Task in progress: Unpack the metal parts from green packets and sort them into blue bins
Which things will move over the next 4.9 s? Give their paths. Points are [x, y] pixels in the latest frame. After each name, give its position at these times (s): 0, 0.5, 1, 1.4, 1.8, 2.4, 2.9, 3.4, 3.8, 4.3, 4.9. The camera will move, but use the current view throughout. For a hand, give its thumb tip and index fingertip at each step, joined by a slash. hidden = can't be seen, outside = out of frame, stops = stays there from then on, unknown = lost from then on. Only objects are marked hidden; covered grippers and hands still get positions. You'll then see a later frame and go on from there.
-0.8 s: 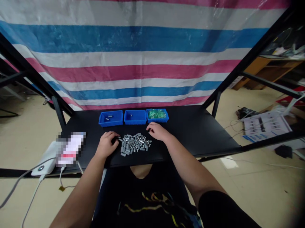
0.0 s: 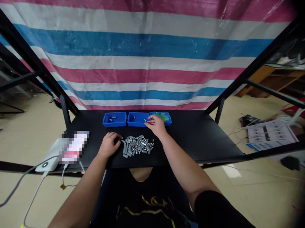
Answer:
gray metal cylinder: hidden [118, 126] [113, 118] [113, 118] [113, 118] hidden hidden hidden hidden hidden hidden
small silver metal part: hidden hidden hidden [151, 138] [149, 127] hidden hidden hidden hidden hidden hidden
small silver metal part: hidden hidden hidden hidden hidden hidden hidden hidden hidden [152, 143] [148, 121]
left hand: [119, 140]/[121, 138] [117, 127]/[116, 127] [119, 137]/[121, 134] [120, 142]/[123, 136] [122, 142]/[124, 139] [114, 116]/[110, 111] [120, 139]/[121, 139] stops
right hand: [146, 124]/[147, 122] [155, 141]/[153, 138] [153, 141]/[149, 137] [152, 140]/[150, 140] [149, 128]/[150, 127] [155, 146]/[153, 145] [154, 142]/[152, 141] [152, 140]/[149, 139] [152, 140]/[151, 140] [155, 144]/[152, 143] [149, 128]/[149, 125]

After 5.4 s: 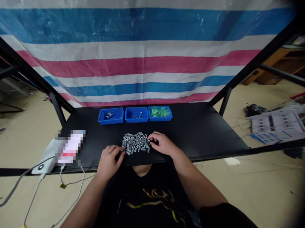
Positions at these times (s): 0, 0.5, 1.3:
left hand: [123, 153]/[125, 149] [121, 155]/[122, 153] [119, 144]/[120, 142]

